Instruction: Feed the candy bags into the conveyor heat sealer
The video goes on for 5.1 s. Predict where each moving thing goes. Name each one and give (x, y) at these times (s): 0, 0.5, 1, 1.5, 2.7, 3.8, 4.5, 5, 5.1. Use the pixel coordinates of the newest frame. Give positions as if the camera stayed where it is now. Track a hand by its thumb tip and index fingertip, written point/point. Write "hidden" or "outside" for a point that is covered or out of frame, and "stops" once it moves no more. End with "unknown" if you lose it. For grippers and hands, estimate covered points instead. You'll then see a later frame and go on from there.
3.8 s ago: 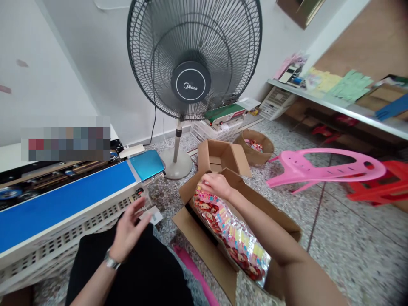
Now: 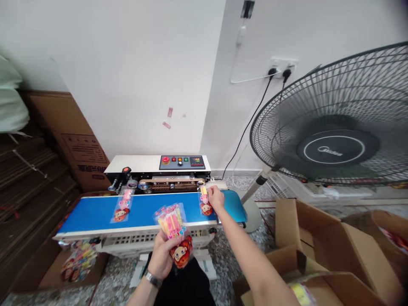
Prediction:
bunch of colorful candy bags: (174, 233) (181, 231) (183, 228) (184, 225) (176, 226) (184, 231) (180, 238) (177, 241) (177, 241)
yellow and pink candy bag: (205, 201) (166, 201) (166, 201) (166, 201) hidden hidden hidden hidden hidden
yellow and pink candy bag: hidden hidden hidden (199, 216) (172, 197) (172, 197) hidden hidden hidden
yellow candy bag: hidden hidden hidden hidden (197, 219) (158, 205) (158, 205) hidden hidden
left hand: (182, 236)/(180, 225) (188, 235)/(185, 219) (187, 231)/(182, 216) (187, 228)/(180, 214) (184, 227)/(177, 217) (189, 231)/(183, 217) (186, 239)/(181, 224) (184, 242)/(180, 225) (185, 242)/(181, 227)
right hand: (211, 189)/(210, 189) (194, 213)/(192, 213) (198, 213)/(195, 211) (204, 209)/(200, 209) (201, 209)/(199, 211) (194, 214)/(190, 208) (190, 221)/(183, 214) (188, 223)/(179, 216) (187, 224)/(179, 221)

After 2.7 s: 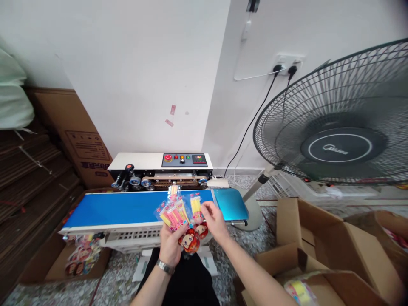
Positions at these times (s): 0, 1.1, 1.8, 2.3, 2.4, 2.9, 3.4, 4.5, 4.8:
bunch of colorful candy bags: (178, 223) (186, 227) (182, 233) (179, 236) (179, 237) (178, 230) (176, 234) (174, 232) (172, 235)
yellow candy bag: (198, 216) (160, 201) (160, 201) hidden hidden hidden hidden hidden hidden
yellow candy bag: hidden hidden hidden hidden hidden hidden (188, 216) (192, 213) (208, 201)
left hand: (186, 224)/(179, 214) (191, 227)/(185, 214) (188, 235)/(183, 220) (187, 238)/(182, 222) (187, 238)/(183, 223) (186, 232)/(181, 219) (186, 232)/(182, 221) (181, 224)/(180, 217) (178, 225)/(175, 219)
right hand: (203, 206)/(201, 208) (196, 211)/(192, 205) (192, 217)/(185, 211) (190, 220)/(182, 212) (189, 220)/(182, 217) (191, 211)/(188, 211) (194, 209)/(190, 210) (190, 214)/(190, 205) (209, 195)/(211, 190)

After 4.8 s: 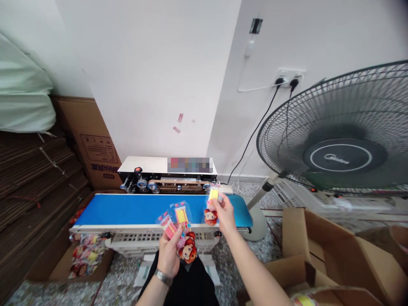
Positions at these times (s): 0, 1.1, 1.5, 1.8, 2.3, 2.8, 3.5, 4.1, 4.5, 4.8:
bunch of colorful candy bags: (177, 236) (181, 241) (169, 241) (170, 234) hidden hidden hidden hidden hidden hidden
yellow candy bag: (212, 206) (160, 203) (160, 203) (160, 203) hidden hidden hidden hidden hidden hidden
yellow candy bag: (183, 221) (219, 204) (192, 205) (192, 205) (192, 205) hidden hidden hidden hidden hidden
pink candy bag: hidden hidden hidden hidden (131, 280) (218, 205) (118, 221) (118, 221) (118, 221) hidden
yellow and pink candy bag: hidden hidden hidden hidden (153, 252) (169, 248) (187, 232) (211, 204) (208, 204) (204, 221)
left hand: (183, 227)/(181, 222) (185, 231)/(182, 228) (175, 229)/(171, 229) (170, 227)/(172, 222) (159, 237)/(162, 235) (172, 239)/(172, 235) (181, 228)/(182, 218) (179, 241)/(179, 234) (187, 241)/(185, 234) (198, 207)/(194, 205)
right hand: (214, 200)/(215, 195) (219, 196)/(219, 194) (193, 210)/(193, 202) (173, 241)/(174, 220) (179, 225)/(185, 213) (217, 200)/(219, 197) (189, 230)/(189, 222) (210, 200)/(211, 196) (210, 204)/(211, 197) (205, 219)/(207, 208)

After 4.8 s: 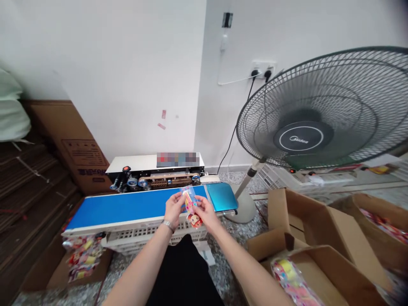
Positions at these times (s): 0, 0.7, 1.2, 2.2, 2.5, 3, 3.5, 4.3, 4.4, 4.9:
yellow and pink candy bag: (192, 208) (211, 194) (203, 191) (160, 199) hidden hidden hidden hidden hidden hidden
bunch of colorful candy bags: hidden hidden hidden (295, 287) (295, 297) (293, 295) (295, 295) (325, 301) (322, 300) (219, 253)
left hand: (185, 196)/(182, 195) (172, 220)/(173, 219) (169, 229)/(170, 226) (172, 230)/(172, 227) (174, 230)/(173, 228) (174, 230)/(172, 227) (177, 229)/(176, 228) (192, 235)/(189, 228) (213, 244)/(209, 227) (222, 253)/(216, 237)
right hand: (192, 207)/(194, 197) (211, 189)/(212, 188) (202, 188)/(202, 186) (300, 267)/(297, 259) (323, 301)/(326, 301) (306, 288)/(309, 295) (311, 289)/(307, 293) (317, 255)/(319, 264) (303, 250)/(304, 258) (196, 221)/(202, 216)

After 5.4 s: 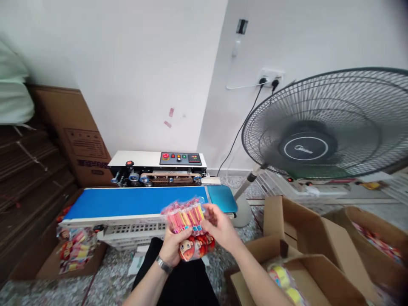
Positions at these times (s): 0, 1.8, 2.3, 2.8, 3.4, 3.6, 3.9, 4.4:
bunch of colorful candy bags: (189, 228) hidden hidden (149, 253) (178, 297) (179, 299) (184, 284) (187, 275)
yellow candy bag: hidden hidden hidden hidden (199, 254) (198, 252) (198, 242) (198, 234)
right hand: (203, 216)/(203, 205) (187, 246)/(186, 247) unknown

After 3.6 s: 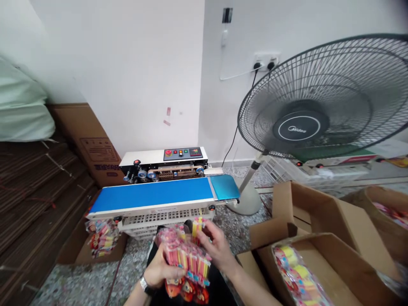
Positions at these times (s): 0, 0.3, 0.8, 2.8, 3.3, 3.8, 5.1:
bunch of colorful candy bags: (185, 267) (188, 255) (189, 247) hidden (150, 247) (166, 239) (179, 215)
yellow candy bag: (198, 229) (198, 221) (198, 215) hidden (171, 230) (178, 211) (207, 182)
left hand: (183, 274)/(187, 244) (186, 263)/(188, 233) (189, 253)/(191, 235) unknown
right hand: (199, 234)/(195, 226) (199, 224)/(197, 227) (198, 220)/(197, 218) (206, 242)/(205, 245) (207, 248)/(205, 251) (208, 211)/(204, 207) (205, 180)/(209, 176)

